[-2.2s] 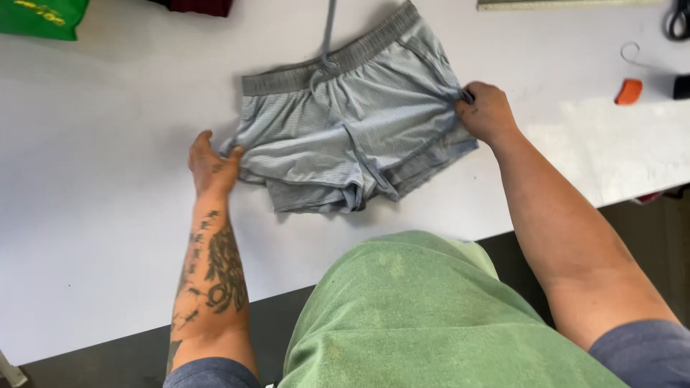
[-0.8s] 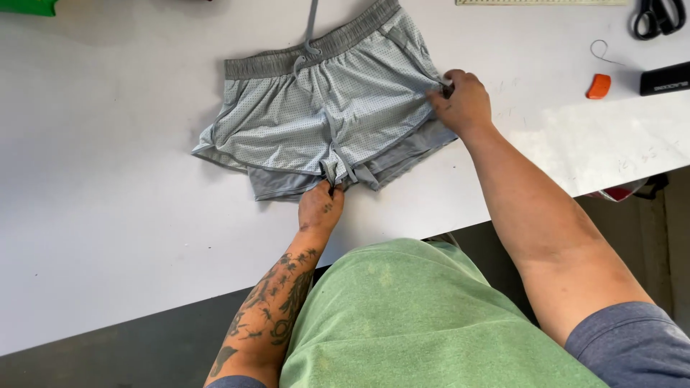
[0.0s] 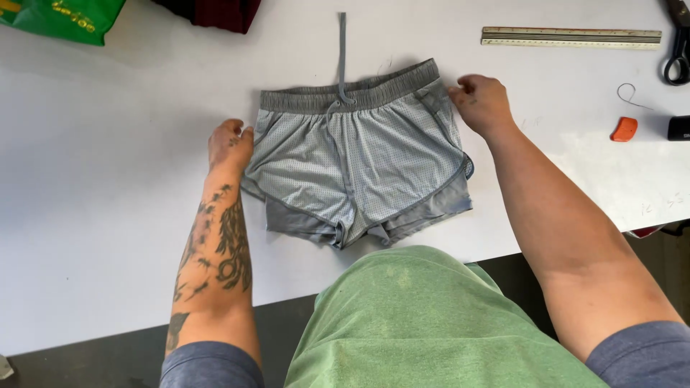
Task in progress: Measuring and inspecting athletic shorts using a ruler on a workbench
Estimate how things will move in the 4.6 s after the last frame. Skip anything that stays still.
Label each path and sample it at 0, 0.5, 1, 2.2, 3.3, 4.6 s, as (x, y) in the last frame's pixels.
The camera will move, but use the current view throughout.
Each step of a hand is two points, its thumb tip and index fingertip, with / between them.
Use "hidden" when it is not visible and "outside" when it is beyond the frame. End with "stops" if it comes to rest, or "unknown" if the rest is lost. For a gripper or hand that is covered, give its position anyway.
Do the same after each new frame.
light gray athletic shorts: (350, 156) (350, 156) (361, 133) (332, 134) stops
metal ruler: (570, 38) (570, 38) (570, 38) (570, 38) (545, 72) (412, 86)
left hand: (250, 130)/(242, 126) (261, 92)/(231, 72) (403, 19)/(384, 19) (381, 105)/(380, 92) (361, 211)/(358, 191) (357, 213)/(361, 195)
right hand: (450, 89)/(460, 82) (434, 55)/(443, 28) (442, 130)/(442, 131) (415, 151)/(432, 104) (540, 115)/(551, 95) (436, 140)/(442, 111)

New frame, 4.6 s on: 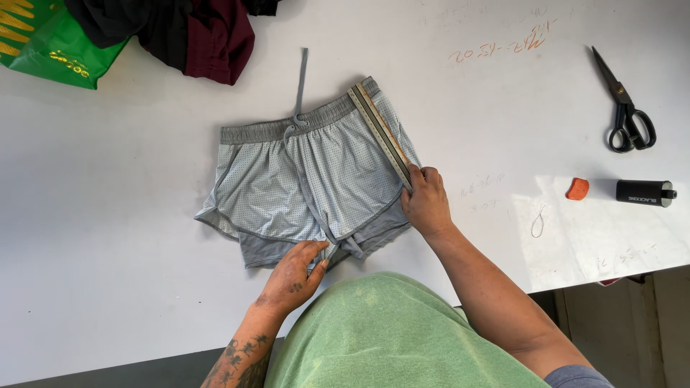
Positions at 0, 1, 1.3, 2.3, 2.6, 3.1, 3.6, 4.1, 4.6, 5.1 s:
left hand: (325, 262)/(330, 243) (239, 310)/(240, 304) (237, 306)/(238, 307) (237, 303)/(239, 308) (241, 303)/(240, 306) (241, 303)/(240, 306) (236, 303)/(239, 308) (237, 302)/(239, 306) (252, 294)/(245, 298) (326, 251)/(317, 250)
right hand: (406, 191)/(411, 166) (416, 213)/(430, 197) (416, 213)/(430, 198) (420, 208)/(429, 186) (408, 212)/(419, 191) (413, 210)/(426, 192) (416, 206)/(425, 186) (416, 206)/(426, 190) (416, 207)/(426, 187) (421, 200)/(420, 199)

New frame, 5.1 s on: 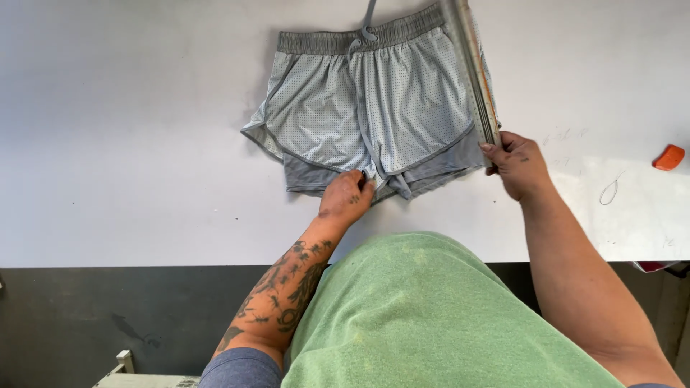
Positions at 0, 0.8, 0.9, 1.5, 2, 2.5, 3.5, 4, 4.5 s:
light gray athletic shorts: (369, 105) (367, 106) (367, 107) (372, 111) (372, 111) (389, 102) hidden hidden hidden
metal ruler: (474, 65) (526, 87) (513, 94) (572, 101) (567, 181) (540, 169) stops
green tote bag with yellow handles: outside outside outside outside outside outside outside outside (201, 69)
left hand: (374, 183)/(363, 183) (349, 180)/(344, 177) (344, 178)/(335, 173) (343, 186)/(341, 164) (263, 85)/(256, 81) (324, 58)/(314, 65) outside outside (183, 126)/(179, 118)
right hand: (483, 145)/(482, 143) (498, 154)/(494, 150) (488, 162)/(485, 156) (525, 168)/(528, 172) (560, 233)/(569, 237) (451, 42)/(468, 37) unknown

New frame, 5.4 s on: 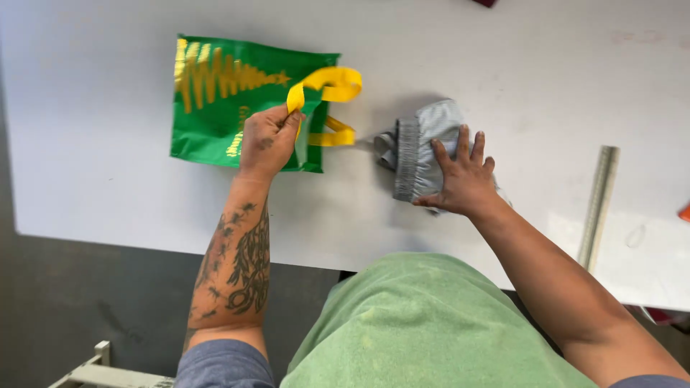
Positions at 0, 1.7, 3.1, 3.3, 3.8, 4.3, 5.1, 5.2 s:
green tote bag with yellow handles: (250, 105) outside hidden hidden hidden hidden hidden hidden
black lined athletic shorts: outside outside (406, 167) (383, 185) (384, 189) (433, 187) (332, 150) (333, 154)
left hand: (293, 116)/(299, 119) (155, 26)/(169, 12) (399, 167)/(396, 125) (289, 127)/(294, 116) (291, 214)/(285, 207) (264, 188)/(247, 183) (295, 215)/(285, 218) (305, 224)/(299, 228)
right hand: (416, 207)/(435, 146) outside (508, 52)/(523, 28) (446, 221)/(444, 187) (492, 192)/(508, 172) (531, 221)/(547, 200) (487, 220)/(488, 212) (454, 244)/(454, 240)

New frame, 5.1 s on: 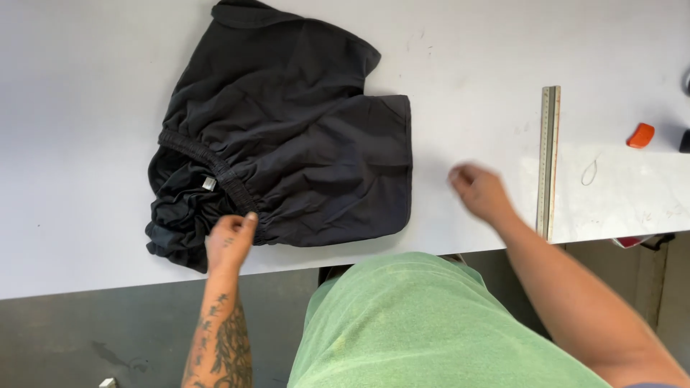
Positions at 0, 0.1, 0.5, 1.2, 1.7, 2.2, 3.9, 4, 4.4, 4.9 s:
black lined athletic shorts: (280, 140) (282, 144) (288, 152) (235, 164) (285, 157) (295, 161) hidden (313, 133) stops
left hand: (254, 217)/(245, 222) (267, 224)/(263, 229) (267, 228)/(260, 229) (194, 193)/(198, 183) (271, 247)/(272, 239) (279, 214)/(273, 205) (67, 137)/(37, 110) (64, 167)/(28, 137) (257, 148)/(250, 118) (232, 164)/(223, 159)
right hand: (449, 182)/(450, 174) (421, 213)/(422, 208) (399, 205)/(404, 201) (362, 120)/(360, 116) (403, 213)/(401, 215) (407, 234)/(408, 235) unknown

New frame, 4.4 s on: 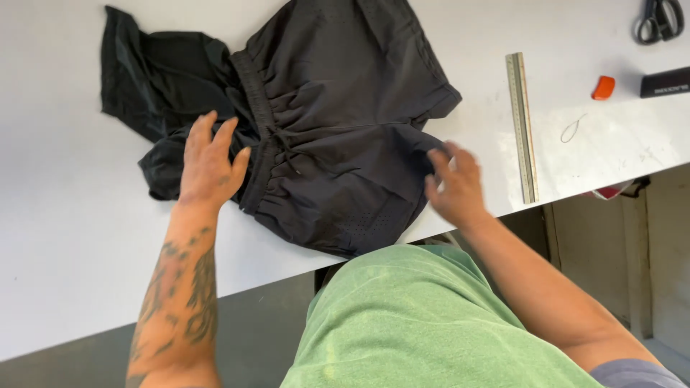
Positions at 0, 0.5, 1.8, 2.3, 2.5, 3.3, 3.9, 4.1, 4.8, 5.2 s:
black lined athletic shorts: (318, 129) (318, 129) (417, 147) (393, 137) (441, 145) (439, 145) (426, 141) (489, 140) (542, 131) (561, 121)
left hand: (248, 152)/(236, 122) (224, 174)/(213, 171) (312, 217)/(313, 216) (313, 225)/(309, 223) (313, 226)/(312, 224) (307, 226)/(304, 227) (306, 230)/(293, 236) (344, 193)/(330, 191) (464, 90)/(460, 84) (468, 85)/(467, 73)
right hand: (433, 176)/(435, 151) (449, 84)/(449, 72) (439, 204)/(438, 201) (465, 217)/(469, 210) (456, 215)/(449, 215) (464, 208)/(473, 192) (452, 214)/(459, 200) (456, 203)/(467, 192) (469, 204)/(466, 197) (470, 204)/(472, 197)

